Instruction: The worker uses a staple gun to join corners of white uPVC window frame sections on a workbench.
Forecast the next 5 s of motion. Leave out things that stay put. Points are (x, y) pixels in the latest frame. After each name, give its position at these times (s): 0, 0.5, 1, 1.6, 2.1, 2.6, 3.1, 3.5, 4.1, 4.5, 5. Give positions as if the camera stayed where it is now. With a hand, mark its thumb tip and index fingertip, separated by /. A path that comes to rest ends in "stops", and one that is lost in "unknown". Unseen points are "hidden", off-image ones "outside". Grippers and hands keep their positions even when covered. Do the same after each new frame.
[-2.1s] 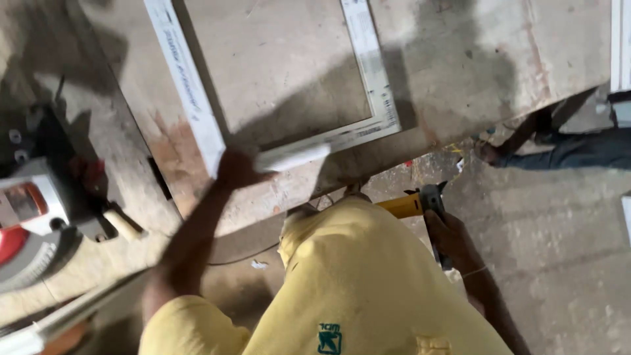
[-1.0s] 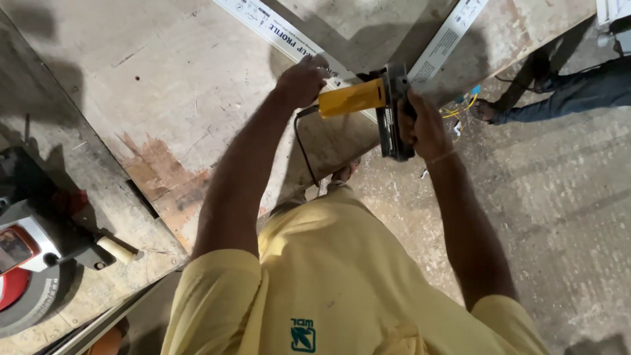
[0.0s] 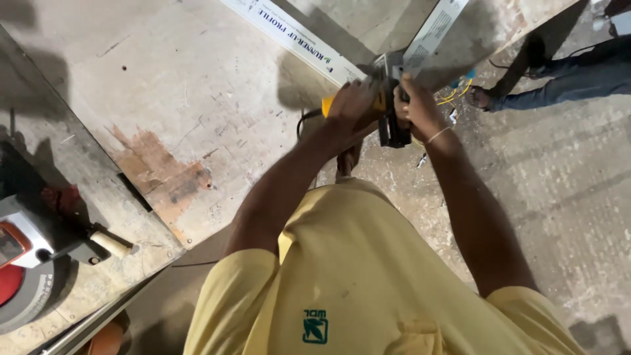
white uPVC window frame: (350, 44) (350, 44) (350, 44) (350, 44) (350, 44) (350, 44) (350, 44) (354, 54) (282, 13) (299, 33) outside
yellow and grey corded power tool: (380, 102) (376, 95) (376, 113) (376, 117) (373, 111) (373, 91) (375, 96) (433, 196) (434, 213) (432, 212) (445, 200)
left hand: (377, 109)/(375, 91) (374, 101)/(365, 73) (377, 143)/(372, 110) (378, 147)/(371, 116) (376, 130)/(371, 99) (366, 94)/(364, 64) (372, 110)/(365, 79) (359, 124)/(355, 95) (297, 100)/(288, 57) (329, 177)/(326, 139) outside
right hand: (406, 76)/(398, 100) (402, 77)/(392, 99) (400, 78)/(390, 100) (398, 79)/(390, 100) (398, 75)/(391, 96) (400, 74)/(391, 95) (401, 82)/(391, 101) (447, 199)/(438, 212) (439, 215)/(435, 227) (437, 209)/(433, 222) (453, 199)/(448, 210)

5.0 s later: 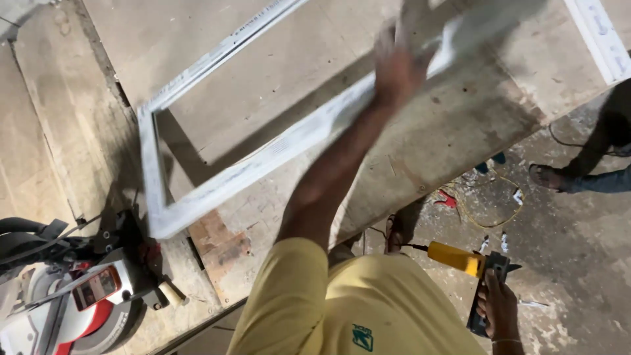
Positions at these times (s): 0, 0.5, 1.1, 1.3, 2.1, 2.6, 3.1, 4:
white uPVC window frame: (315, 84) (277, 111) (260, 140) (259, 145) (266, 144) stops
yellow and grey corded power tool: (479, 271) (475, 258) (387, 227) (326, 206) (290, 174) (300, 176) (293, 174) (295, 169)
left hand: (437, 62)/(410, 27) (270, 187)/(257, 166) (302, 205)/(294, 174) (290, 186)/(264, 152) (281, 172)/(269, 159) (305, 183)/(304, 173) (294, 178)/(291, 162) (294, 172)/(291, 156)
right hand: (488, 271)/(483, 284) (486, 259)/(482, 274) (412, 222)/(416, 244) (345, 198)/(346, 215) (293, 159)/(299, 172) (293, 153)/(300, 168) stops

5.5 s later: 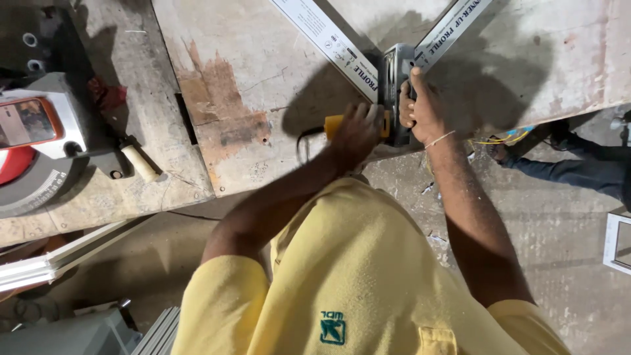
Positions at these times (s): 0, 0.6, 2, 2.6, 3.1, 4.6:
white uPVC window frame: (385, 39) (383, 40) (436, 23) (435, 32) (438, 33) (433, 48)
yellow and grey corded power tool: (386, 108) (399, 145) (448, 200) (441, 77) (430, 81) (423, 108)
left hand: (375, 127)/(375, 112) (368, 103)/(354, 54) (396, 88)/(402, 45) (405, 49)/(383, 45) (413, 55)/(387, 45) (413, 137)/(420, 107)
right hand: (417, 68)/(404, 90) (429, 151)/(419, 172) (472, 207)/(460, 218) (479, 68)/(463, 86) (468, 67)/(453, 90) (462, 71)/(445, 92)

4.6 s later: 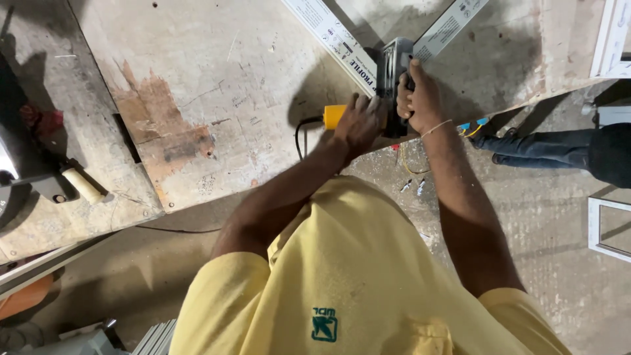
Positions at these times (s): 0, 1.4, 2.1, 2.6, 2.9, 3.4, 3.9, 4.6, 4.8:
white uPVC window frame: (385, 35) (385, 35) (385, 35) (360, 41) (239, 56) (351, 38) (288, 33) (292, 36) (280, 29)
yellow and grey corded power tool: (385, 99) (384, 101) (416, 185) (439, 187) (440, 181) (427, 172) (417, 173) (342, 116) (346, 113)
left hand: (379, 128)/(382, 99) (380, 123)/(387, 96) (354, 110)/(345, 116) (332, 106)/(318, 108) (127, 150)/(105, 152) (442, 21)/outside (339, 101)/(343, 73) (279, 111)/(271, 92) (279, 117)/(255, 98)
right hand: (415, 59)/(403, 81) (417, 62)/(404, 85) (435, 186)/(428, 201) (451, 192)/(447, 207) (447, 188)/(445, 201) (447, 179)/(446, 195) (438, 182)/(433, 199) (363, 96)/(363, 114) (370, 89)/(373, 107)

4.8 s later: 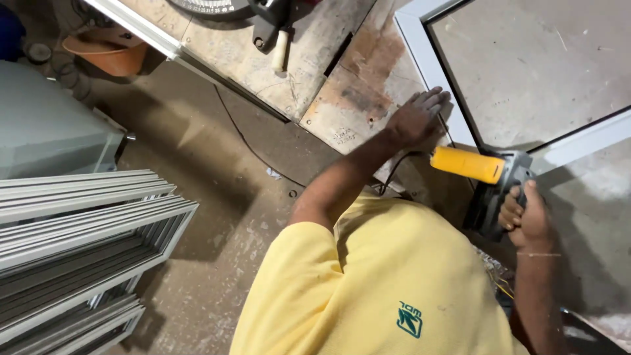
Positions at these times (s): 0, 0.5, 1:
white uPVC window frame: (527, 79) (522, 66) (522, 66)
yellow and grey corded power tool: (490, 177) (495, 183) (499, 188)
left hand: (445, 128)/(447, 99) (290, 17)/(277, 18) outside
right hand: (531, 182)/(516, 195) (536, 187)/(517, 201) (542, 189)/(524, 203)

